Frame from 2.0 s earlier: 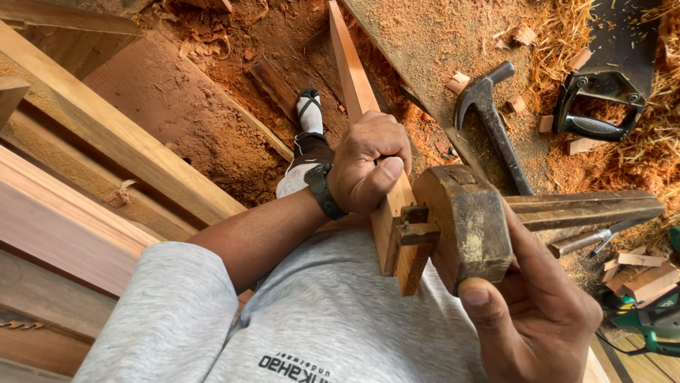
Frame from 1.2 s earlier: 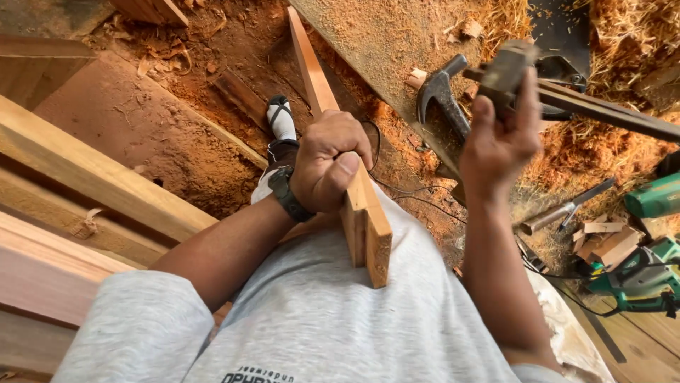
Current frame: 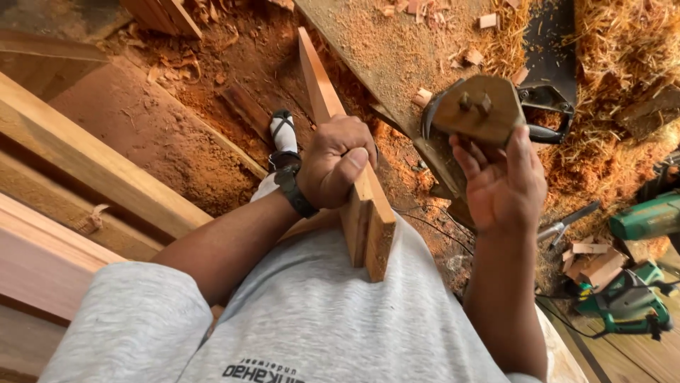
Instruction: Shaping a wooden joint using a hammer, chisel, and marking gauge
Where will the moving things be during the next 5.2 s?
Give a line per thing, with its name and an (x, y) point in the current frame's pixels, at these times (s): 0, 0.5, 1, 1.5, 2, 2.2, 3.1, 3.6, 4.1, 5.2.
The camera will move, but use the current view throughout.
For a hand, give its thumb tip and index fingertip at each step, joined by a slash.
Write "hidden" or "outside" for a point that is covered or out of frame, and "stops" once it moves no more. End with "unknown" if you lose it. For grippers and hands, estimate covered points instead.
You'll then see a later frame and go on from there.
long wooden board with notched end: (344, 144) (346, 138) (348, 136) (352, 134) (352, 138) (357, 137) (359, 140) (354, 129) (359, 129) (356, 140)
wooden marking gauge with two stems: (480, 109) (437, 205) (436, 212) (437, 213) (437, 213) (458, 202) (518, 105) (486, 167) (450, 199) (442, 200)
left hand: (368, 153)/(371, 173) (373, 160)/(376, 177) (375, 165)/(375, 181) (378, 165)/(379, 181) (378, 166)/(379, 180) (378, 163)/(381, 178) (377, 157)/(380, 175) (383, 155)/(385, 173) (388, 157)/(383, 175) (383, 160)/(379, 176)
right hand: (524, 137)/(501, 119) (446, 247)/(457, 182) (439, 258)/(455, 193) (438, 263)/(456, 196) (439, 264)/(459, 196) (450, 276)/(477, 183) (518, 119)/(521, 107) (489, 207)/(486, 132) (464, 217)/(453, 152) (458, 218)/(448, 152)

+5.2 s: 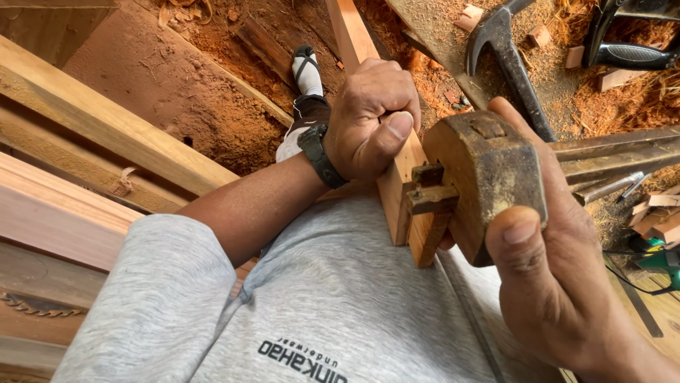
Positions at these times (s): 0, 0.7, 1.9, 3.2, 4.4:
long wooden board with notched end: (374, 90) (375, 91) (359, 64) (354, 78) (352, 73)
wooden marking gauge with two stems: (491, 181) (493, 184) (523, 268) (637, 201) (585, 175)
left hand: (409, 120)/(407, 135) (414, 122)/(404, 135) (397, 126)/(403, 137) (387, 143)/(397, 147) (385, 143)/(396, 147)
right hand: (516, 223)/(505, 102) (521, 215)/(502, 112) (524, 262)/(534, 204) outside/(648, 149) (586, 215)/(580, 130)

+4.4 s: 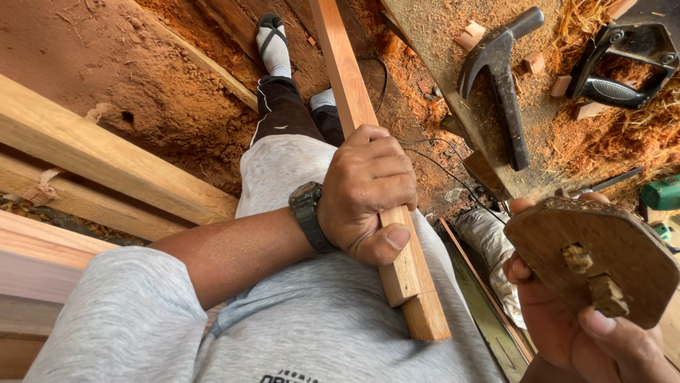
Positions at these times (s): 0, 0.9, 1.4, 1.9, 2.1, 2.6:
long wooden board with notched end: (363, 128) (363, 123) (366, 120) (385, 123) (387, 119) (386, 117)
wooden marking gauge with two stems: (595, 261) (500, 304) (499, 301) outside (652, 87) (657, 105)
left hand: (406, 233)/(404, 210) (411, 227)/(409, 206) (413, 227)/(409, 204) (418, 227)/(414, 206) (418, 224)/(414, 204) (424, 220)/(417, 199)
right hand: (596, 309)/(591, 206) (502, 271)/(484, 243) (498, 274)/(488, 245) outside (657, 135)/(621, 52) (652, 147)/(647, 70)

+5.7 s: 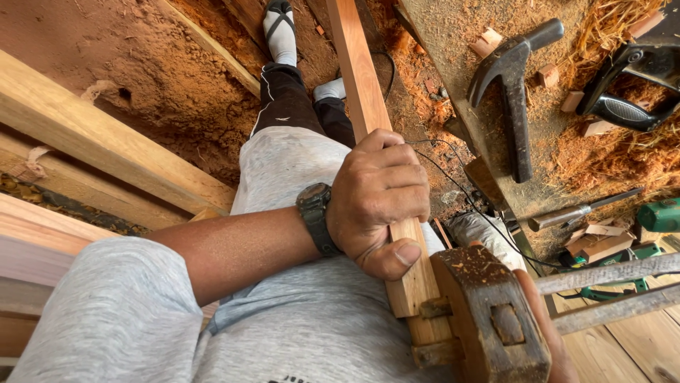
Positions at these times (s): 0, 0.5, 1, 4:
wooden marking gauge with two stems: (497, 314) (560, 293) (649, 264) (501, 311)

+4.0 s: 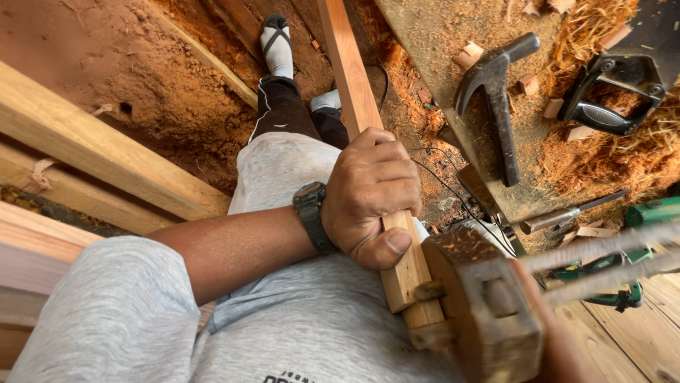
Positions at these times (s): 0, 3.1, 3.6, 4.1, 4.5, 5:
long wooden board with notched end: (368, 130) (361, 146) (367, 145) (370, 142) (386, 140) (420, 216)
wooden marking gauge with two stems: (491, 303) hidden hidden hidden (526, 331) (674, 382)
left hand: (408, 239)/(407, 217) (402, 257)/(405, 226) (409, 256)/(410, 226) (417, 253)/(412, 225) (442, 248)/(426, 222) (460, 264)/(453, 216)

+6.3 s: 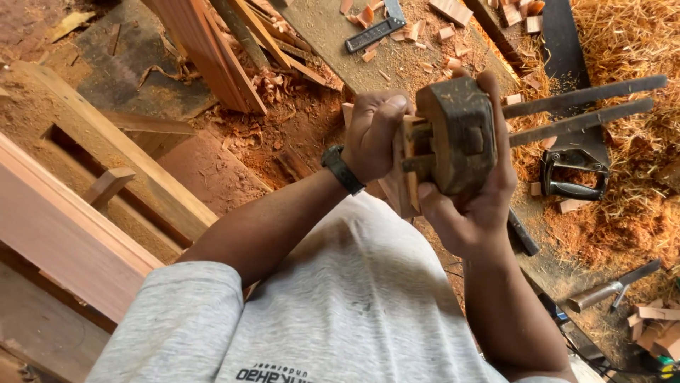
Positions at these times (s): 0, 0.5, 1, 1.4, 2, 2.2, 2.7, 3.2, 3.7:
long wooden board with notched end: (389, 160) (394, 152) (391, 153) (390, 156) (391, 157) (390, 158) (386, 148) (384, 104) (445, 136)
wooden marking gauge with two stems: (463, 134) (465, 208) (469, 145) (476, 108) (457, 218) (454, 215) (449, 164) (580, 194) (541, 246)
left hand: (400, 98)/(398, 128) (405, 103)/(406, 133) (409, 99)/(396, 129) (404, 98)/(390, 126) (395, 87)/(398, 121) (391, 89)/(398, 120) (386, 79)/(379, 110) (389, 14)/(423, 44) (527, 4)/outside
right hand: (424, 185)/(492, 83) (433, 249)/(489, 164) (428, 196)/(497, 95) (434, 162)/(509, 57) (422, 260)/(485, 174) (420, 256)/(475, 169) (411, 209)/(461, 109) (498, 251)/(677, 177) (478, 266)/(623, 236)

